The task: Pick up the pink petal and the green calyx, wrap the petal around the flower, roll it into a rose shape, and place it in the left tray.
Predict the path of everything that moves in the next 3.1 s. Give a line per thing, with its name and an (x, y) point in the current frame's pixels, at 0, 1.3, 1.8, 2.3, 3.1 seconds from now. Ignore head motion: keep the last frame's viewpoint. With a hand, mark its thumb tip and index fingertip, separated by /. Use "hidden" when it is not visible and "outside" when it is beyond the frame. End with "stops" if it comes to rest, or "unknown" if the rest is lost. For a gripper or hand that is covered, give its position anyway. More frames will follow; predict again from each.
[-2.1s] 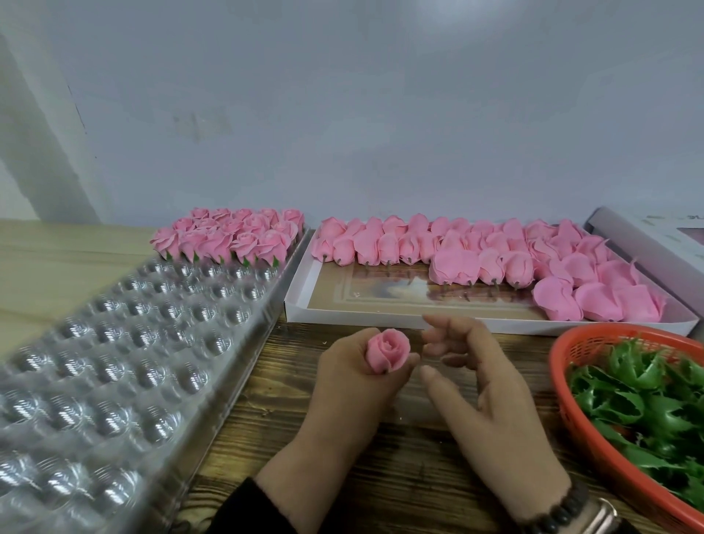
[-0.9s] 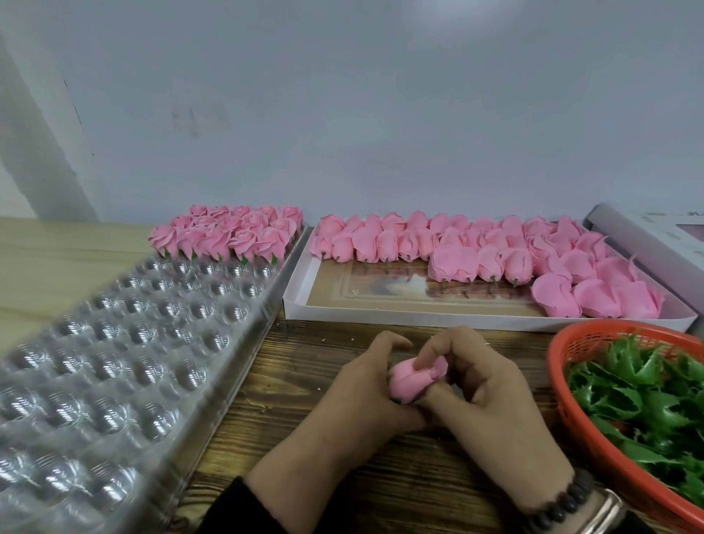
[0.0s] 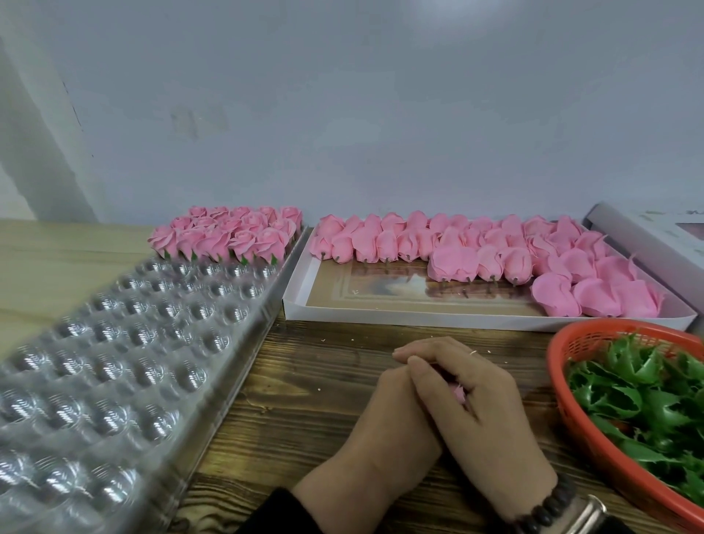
pink rose with green calyx: (456, 393) hidden (408, 339) (418, 352) (432, 371)
left hand: (472, 384)/(486, 380) (421, 372)/(461, 386) unknown
right hand: (413, 361)/(387, 359) (407, 353)/(383, 326) (377, 374)/(345, 349) (461, 341)/(426, 318) (410, 384)/(402, 311)

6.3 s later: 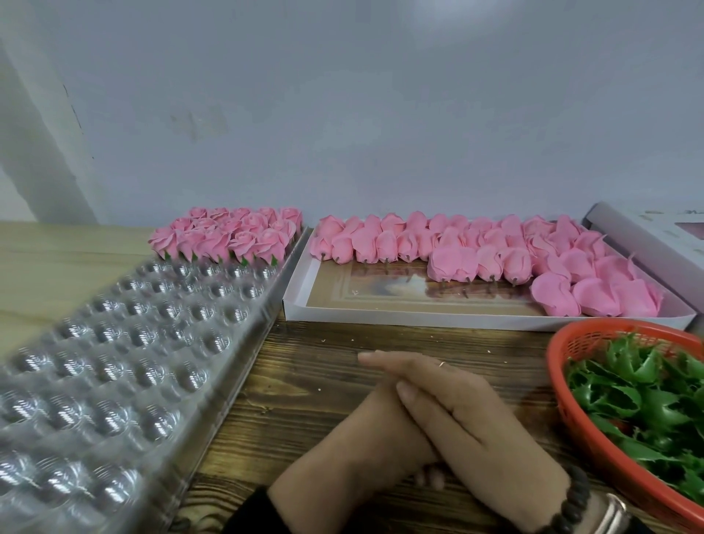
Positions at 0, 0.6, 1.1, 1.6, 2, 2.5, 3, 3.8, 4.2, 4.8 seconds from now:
pink rose with green calyx: hidden (401, 369) (419, 373) (435, 359) (445, 357) (426, 344) (154, 194) (143, 247) (150, 251) (154, 257)

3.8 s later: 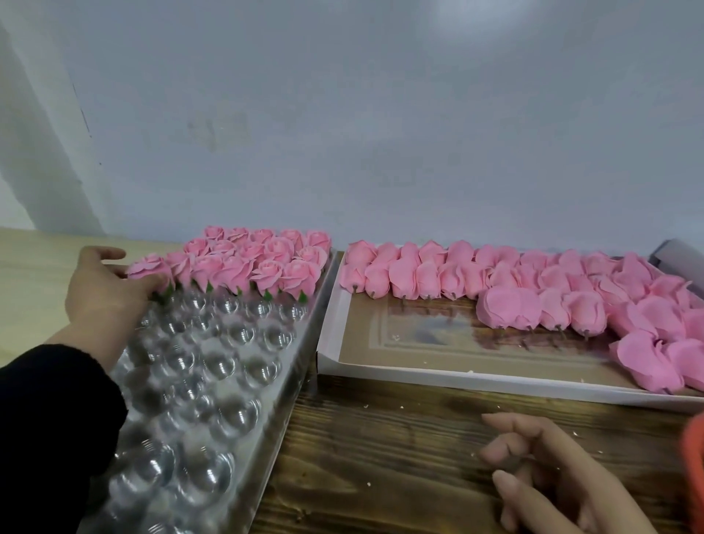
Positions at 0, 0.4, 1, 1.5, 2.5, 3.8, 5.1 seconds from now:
pink rose with green calyx: (152, 275) (159, 279) (163, 286) (158, 284) (156, 291) stops
pink rosebud with outer petal: (500, 307) (500, 307) (500, 307) (500, 307) (500, 307) (487, 299) (495, 446)
left hand: (167, 276)/(122, 250) (177, 280)/(139, 261) (181, 288)/(155, 276) (175, 293)/(142, 267) (409, 292)/(405, 294) (488, 297)/(446, 273) (524, 464)/(480, 414)
right hand: (482, 493)/(474, 448) (481, 499)/(471, 446) (471, 502)/(471, 458) (481, 467)/(472, 438) (506, 446)/(496, 435) (504, 445)/(511, 456) (501, 448)/(496, 411)

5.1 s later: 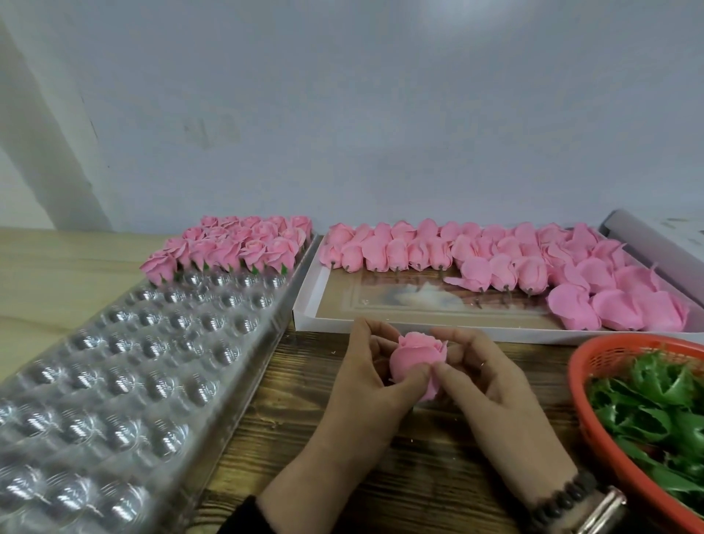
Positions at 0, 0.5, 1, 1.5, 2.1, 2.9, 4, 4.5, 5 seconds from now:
pink rosebud with outer petal: (418, 361) (421, 364) (418, 369) (423, 374) (423, 376) (387, 357) (386, 365) (385, 358) (412, 382)
left hand: (437, 370)/(408, 339) (434, 372)/(413, 338) (426, 373)/(407, 343) (439, 383)/(414, 344) (461, 416)/(438, 363) (440, 344)/(435, 348) (446, 343)/(434, 354) (436, 346)/(419, 358) (444, 412)/(412, 289)
right hand: (426, 366)/(420, 336) (448, 357)/(443, 344) (449, 370)/(449, 375) (438, 363)/(434, 357) (429, 364)/(431, 370) (384, 405)/(403, 364) (395, 379)/(393, 392) (405, 376)/(407, 391) (395, 398)/(390, 373)

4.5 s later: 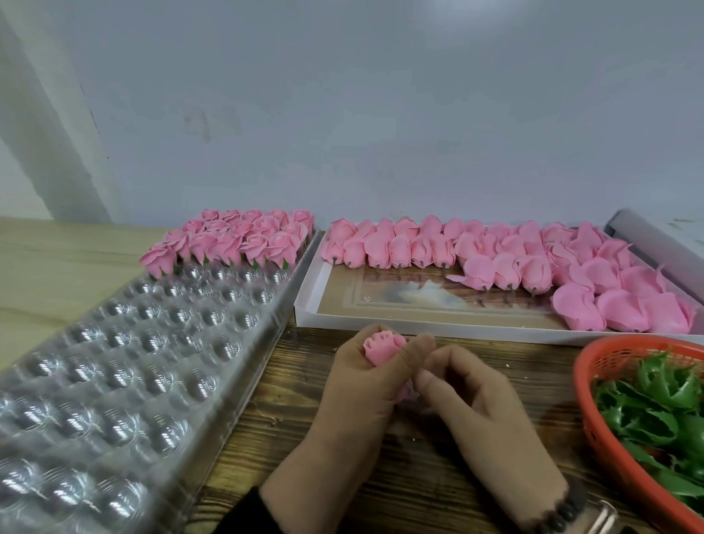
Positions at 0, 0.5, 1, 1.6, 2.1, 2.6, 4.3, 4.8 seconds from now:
pink rosebud with outer petal: (388, 356) (416, 381) (433, 358) (422, 377) (433, 362) hidden hidden hidden
left hand: (442, 345)/(423, 356) (448, 411)/(417, 286) (452, 398)/(423, 351) (426, 376)/(413, 369) (417, 345)/(410, 346) unknown
right hand: (408, 375)/(411, 389) (399, 397)/(394, 371) (448, 359)/(442, 353) (404, 409)/(402, 346) (437, 366)/(438, 361) unknown

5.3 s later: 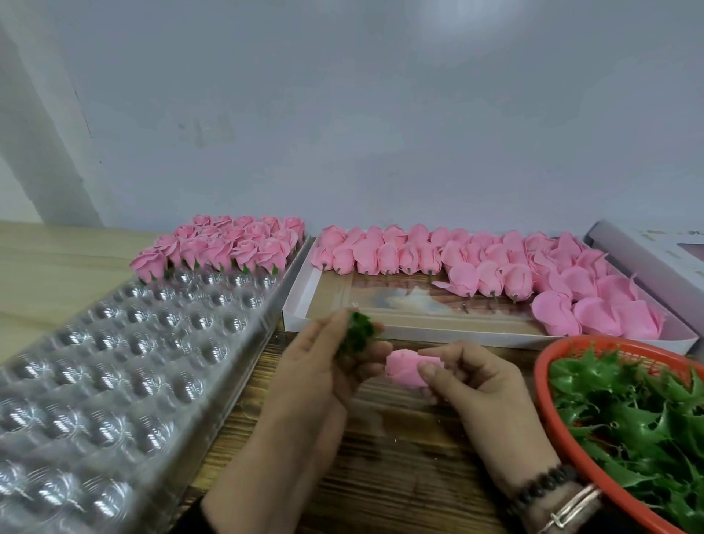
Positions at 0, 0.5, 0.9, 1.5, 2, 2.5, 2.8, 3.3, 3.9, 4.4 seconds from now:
pink rosebud with outer petal: (410, 369) (415, 346) (408, 357) (418, 355) (396, 381) (355, 344) (361, 352) (370, 352) (366, 353) (372, 356)
green calyx: (355, 333) (361, 347) (380, 352) (402, 357) (386, 390) (378, 385) (393, 384) (402, 380) (396, 377) hidden
left hand: (353, 313)/(368, 312) (346, 333)/(374, 327) (362, 333)/(395, 330) (418, 389)/(438, 335) (414, 396)/(400, 395) (416, 343)/(417, 353) (393, 333)/(420, 329) (426, 350)/(442, 351) (417, 338)/(422, 363) (422, 340)/(436, 356)
right hand: (384, 334)/(381, 327) (426, 363)/(424, 340) (411, 367)/(409, 355) (419, 362)/(418, 355) (400, 374)/(389, 376) (426, 353)/(428, 321) (376, 403)/(392, 375) (376, 382)/(400, 385) (374, 390)/(376, 363) (376, 387)/(375, 366)

